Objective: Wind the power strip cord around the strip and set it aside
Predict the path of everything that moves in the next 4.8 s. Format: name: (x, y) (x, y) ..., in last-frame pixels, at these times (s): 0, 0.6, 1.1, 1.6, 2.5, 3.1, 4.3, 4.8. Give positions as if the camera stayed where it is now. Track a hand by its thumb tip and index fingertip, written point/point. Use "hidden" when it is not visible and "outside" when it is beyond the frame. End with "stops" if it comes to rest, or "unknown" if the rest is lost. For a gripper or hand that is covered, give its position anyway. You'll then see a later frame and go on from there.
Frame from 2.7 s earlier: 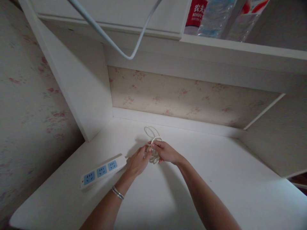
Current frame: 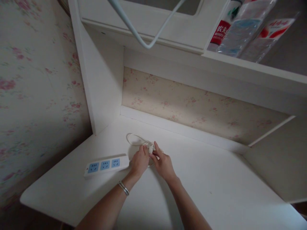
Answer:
white power strip with blue sockets and cord: (106, 165) (108, 167) (105, 178) (109, 160) (117, 147) (123, 137) stops
left hand: (145, 147)/(146, 151) (154, 151)/(151, 156) (147, 149)/(145, 153) (137, 138)/(138, 138) (137, 119)/(138, 119) (164, 165)/(165, 167) (163, 166)/(164, 169) (162, 165)/(164, 169)
right hand: (152, 156)/(154, 143) (169, 133)/(176, 130) (171, 122)/(175, 120) (164, 151)/(166, 144) (162, 167)/(159, 170) (161, 173)/(161, 179) stops

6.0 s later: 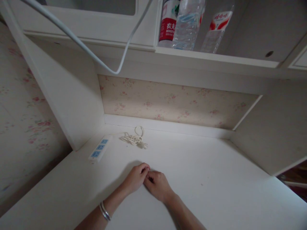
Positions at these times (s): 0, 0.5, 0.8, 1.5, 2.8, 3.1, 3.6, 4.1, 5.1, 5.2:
left hand: (148, 168)/(151, 172) (148, 169)/(151, 172) (148, 168)/(151, 172) (148, 168)/(151, 172) (147, 163)/(148, 164) (138, 157)/(138, 156) (136, 156)/(136, 154) (138, 157)/(139, 153) (145, 163)/(149, 159) (147, 165)/(151, 160)
right hand: (147, 178)/(146, 184) (146, 178)/(146, 184) (146, 178)/(146, 184) (146, 178)/(146, 185) (150, 167)/(147, 166) (140, 156)/(138, 158) (150, 139)/(145, 145) (162, 149)/(158, 152) (156, 160)/(154, 168) (156, 161)/(154, 169)

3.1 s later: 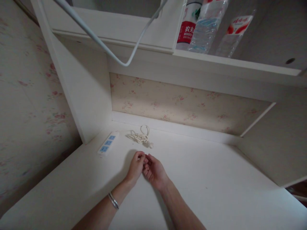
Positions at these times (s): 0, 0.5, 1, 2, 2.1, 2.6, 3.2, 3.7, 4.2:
white power strip with blue sockets and cord: (108, 143) (108, 144) (111, 145) (114, 146) stops
left hand: (145, 154)/(145, 154) (143, 154)/(143, 152) (145, 155)/(147, 151) (153, 161)/(156, 158) (155, 163)/(158, 159) stops
right hand: (148, 154)/(145, 156) (156, 138)/(152, 144) (170, 149)/(165, 151) (163, 160)/(161, 167) (163, 160)/(161, 168) (166, 158)/(160, 163) (166, 160)/(163, 169) stops

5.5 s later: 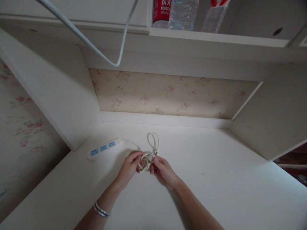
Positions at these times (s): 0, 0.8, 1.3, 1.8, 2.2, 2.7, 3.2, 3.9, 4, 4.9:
left hand: (143, 155)/(145, 155) (148, 160)/(145, 154) (148, 162)/(145, 154) (146, 161)/(145, 154) (146, 162)/(145, 156) (150, 161)/(147, 155) (148, 165)/(145, 160) (146, 163)/(145, 159) (146, 163)/(144, 161) (140, 155)/(142, 151)
right hand: (154, 157)/(149, 165) (152, 162)/(149, 161) (151, 162)/(148, 159) (149, 160)/(148, 160) (149, 162)/(149, 160) (150, 161)/(149, 159) (146, 166)/(147, 161) (147, 164)/(148, 164) (147, 164)/(148, 165) (154, 157)/(156, 158)

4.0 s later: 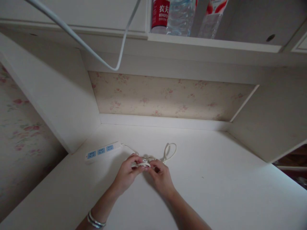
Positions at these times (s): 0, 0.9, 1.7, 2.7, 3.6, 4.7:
left hand: (145, 167)/(143, 165) (139, 158)/(141, 155) (146, 160)/(145, 160) (146, 164)/(145, 157) (146, 165)/(145, 156) (144, 162)/(147, 158)
right hand: (146, 168)/(147, 168) (153, 161)/(155, 161) (161, 153)/(160, 155) (156, 159)/(157, 156) (154, 166)/(148, 160) (154, 164)/(151, 162)

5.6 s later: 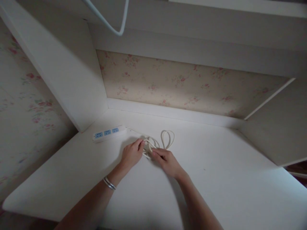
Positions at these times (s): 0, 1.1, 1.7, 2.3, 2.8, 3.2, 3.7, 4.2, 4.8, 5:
left hand: (144, 143)/(143, 142) (145, 144)/(146, 146) (145, 147)/(149, 139) (146, 151)/(151, 141) (147, 149)/(151, 145) (149, 150)/(152, 148) (149, 151)/(155, 153) (145, 142)/(146, 140) stops
right hand: (154, 154)/(151, 156) (163, 149)/(165, 159) (165, 151)/(170, 159) (162, 154)/(160, 163) (167, 159)/(166, 166) (179, 139)/(174, 141) (178, 138)/(173, 140) (173, 140)/(168, 143) (171, 141)/(167, 144) (168, 143)/(166, 144)

